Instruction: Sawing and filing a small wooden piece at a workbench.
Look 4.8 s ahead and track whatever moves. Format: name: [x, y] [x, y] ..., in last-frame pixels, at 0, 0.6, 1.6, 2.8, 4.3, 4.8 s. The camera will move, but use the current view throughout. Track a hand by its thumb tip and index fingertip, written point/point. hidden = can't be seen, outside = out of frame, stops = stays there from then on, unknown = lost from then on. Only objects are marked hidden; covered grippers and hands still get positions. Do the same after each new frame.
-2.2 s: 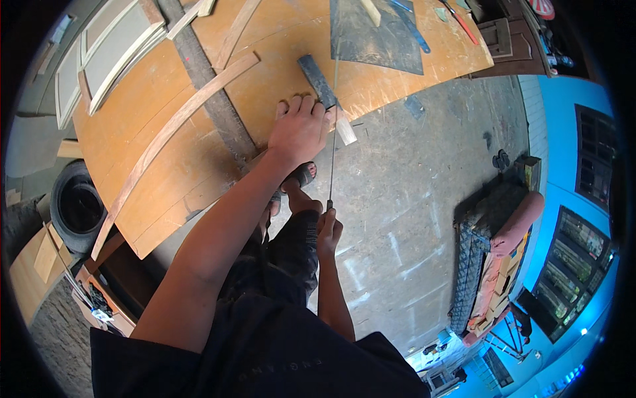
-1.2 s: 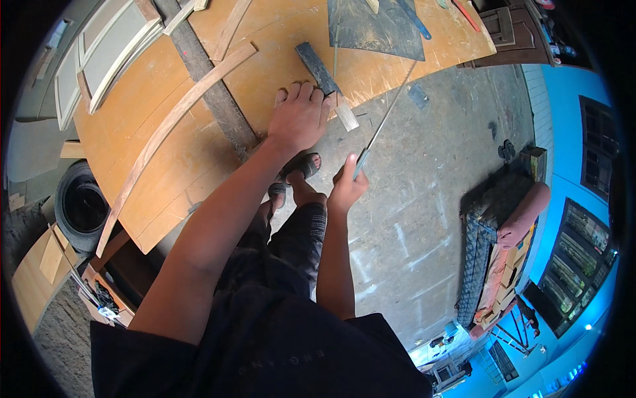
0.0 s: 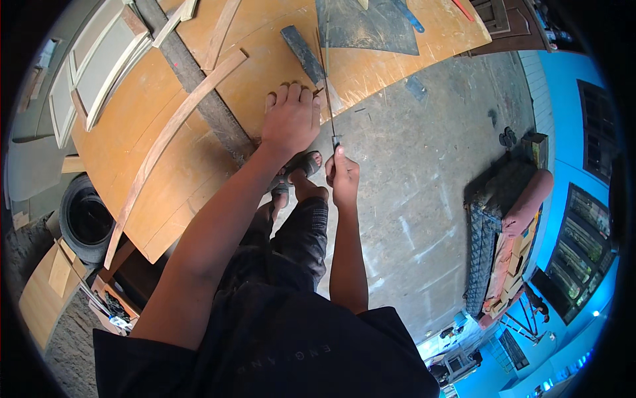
thin-bladed hand saw: [329, 103] [330, 130] [339, 147] [340, 115] [338, 148] [340, 137]
right hand: [340, 147]/[328, 172] [336, 181]/[327, 193] [342, 194]/[333, 207] [347, 178]/[341, 200] [340, 194]/[331, 207] [341, 186]/[332, 202]

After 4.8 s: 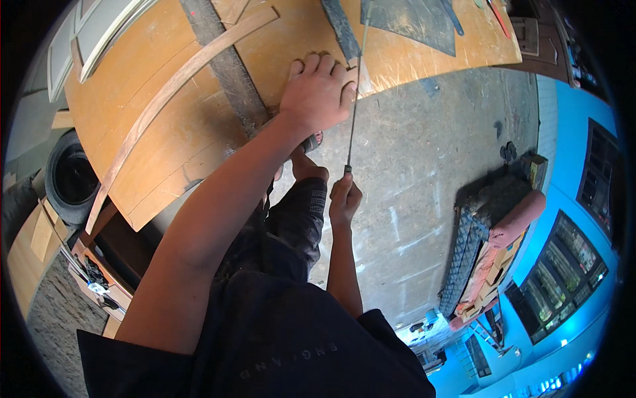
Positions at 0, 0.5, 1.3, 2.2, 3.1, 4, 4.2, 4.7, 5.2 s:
thin-bladed hand saw: [354, 119] [353, 106] [342, 114] [347, 98] [361, 70] [356, 82] [351, 102] [364, 70] [364, 73]
small wooden piece: [351, 76] [350, 79] [335, 74] [340, 76] [345, 92] stops
left hand: [349, 86]/[337, 74] [349, 87]/[336, 75] [337, 82]/[323, 66] [339, 86]/[326, 72] [337, 107]/[333, 81] [333, 105]/[334, 81] [334, 104]/[338, 80] [332, 103]/[336, 80] [331, 107]/[335, 87]
right hand: [347, 170]/[335, 184] [349, 156]/[333, 177] [343, 155]/[325, 162] [346, 131]/[331, 153] [350, 126]/[335, 138] [344, 136]/[324, 151] [340, 149]/[321, 159] [349, 128]/[327, 144] [350, 128]/[330, 148]

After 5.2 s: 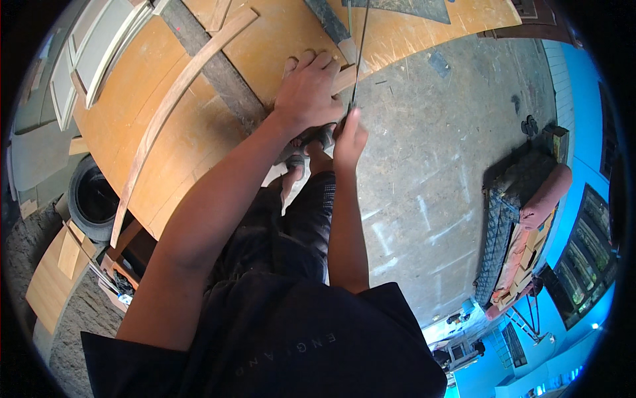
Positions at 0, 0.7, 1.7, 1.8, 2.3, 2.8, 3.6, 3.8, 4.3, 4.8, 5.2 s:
thin-bladed hand saw: [361, 57] [358, 61] [354, 111] [357, 97] [359, 71] [364, 45] [362, 46] [354, 107] [364, 70] [358, 57] [358, 51]
right hand: [356, 115]/[340, 138] [351, 117]/[341, 134] [351, 149]/[332, 162] [353, 142]/[336, 163] [354, 123]/[337, 142] [363, 106]/[344, 129] [360, 102]/[343, 129] [351, 144]/[336, 165] [357, 125]/[344, 149] [350, 113]/[343, 121] [351, 111]/[349, 108]

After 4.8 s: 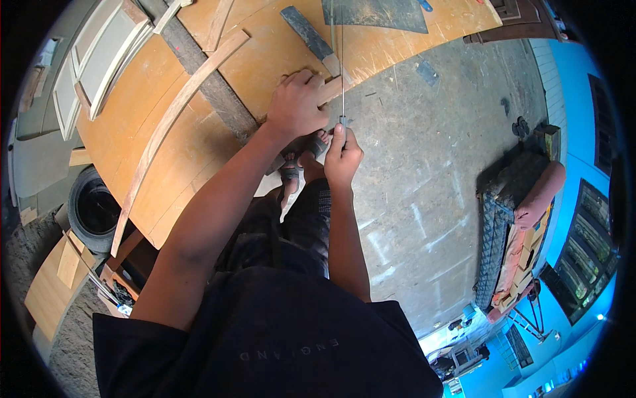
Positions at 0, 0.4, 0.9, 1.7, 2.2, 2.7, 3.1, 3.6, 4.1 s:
thin-bladed hand saw: [343, 72] [344, 64] [373, 62] [342, 76] [339, 103] [336, 114] [336, 114] [337, 104] [346, 83]
right hand: [337, 125]/[331, 133] [338, 123]/[336, 121] [355, 122]/[350, 118] [330, 134]/[332, 132] [332, 143]/[329, 149] [334, 155]/[330, 160] [333, 154]/[328, 158] [333, 147]/[329, 152] [336, 132]/[331, 137]

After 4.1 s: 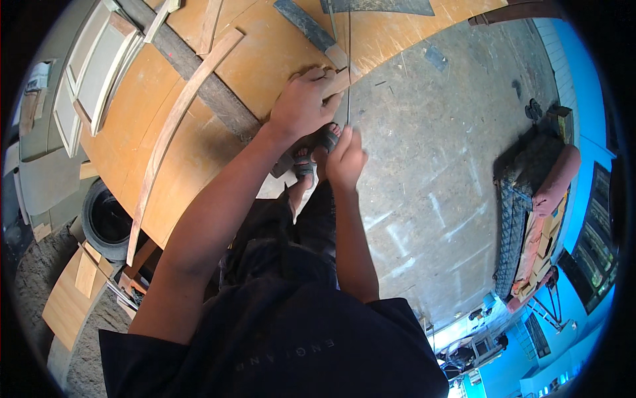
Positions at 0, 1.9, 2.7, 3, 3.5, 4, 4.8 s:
thin-bladed hand saw: [349, 76] outside hidden hidden hidden hidden hidden
small wooden piece: [335, 84] [328, 78] outside outside hidden hidden outside
left hand: [335, 92]/[331, 78] [333, 91]/[320, 76] outside outside unknown
right hand: [344, 126]/[340, 132] [345, 71]/[353, 81] [374, 6]/[382, 3] outside outside unknown

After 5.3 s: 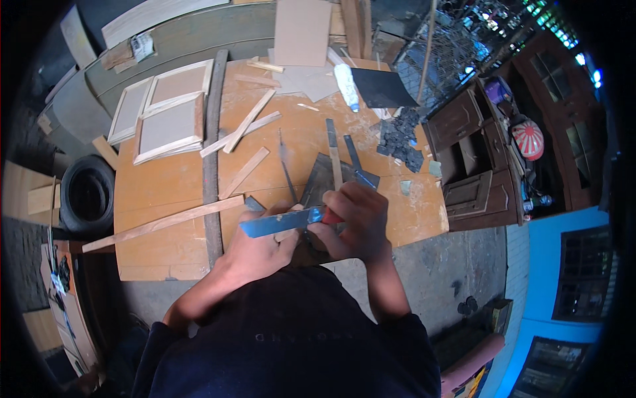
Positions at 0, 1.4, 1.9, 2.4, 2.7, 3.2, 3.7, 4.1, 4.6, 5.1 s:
thin-bladed hand saw: [289, 181] [289, 181] [260, 198] [268, 209] stops
small wooden piece: [289, 229] [222, 257] [211, 267] [278, 236] [280, 248] [327, 218] [345, 206] [344, 201] [351, 213] [363, 213]
red-handled knife: [296, 220] [407, 203] stops
long sanding stick with pointed wooden handle: [334, 154] [334, 154] [334, 154] [341, 155] [339, 163] [356, 162] stops
left hand: [295, 227]/[289, 226] [197, 209]/[213, 237] [192, 222]/[203, 249] [322, 232]/[316, 213] [322, 234]/[313, 215] [329, 183]/[337, 176] [326, 189]/[325, 184] [326, 215]/[312, 194] unknown
right hand: [312, 216]/[333, 204] [281, 237]/[290, 217] [267, 220]/[274, 209] [338, 200]/[339, 188] [367, 194]/[364, 181] [338, 220]/[325, 216] [364, 214]/[349, 207] [356, 217]/[351, 209] [359, 227]/[354, 210] [367, 228]/[365, 214]

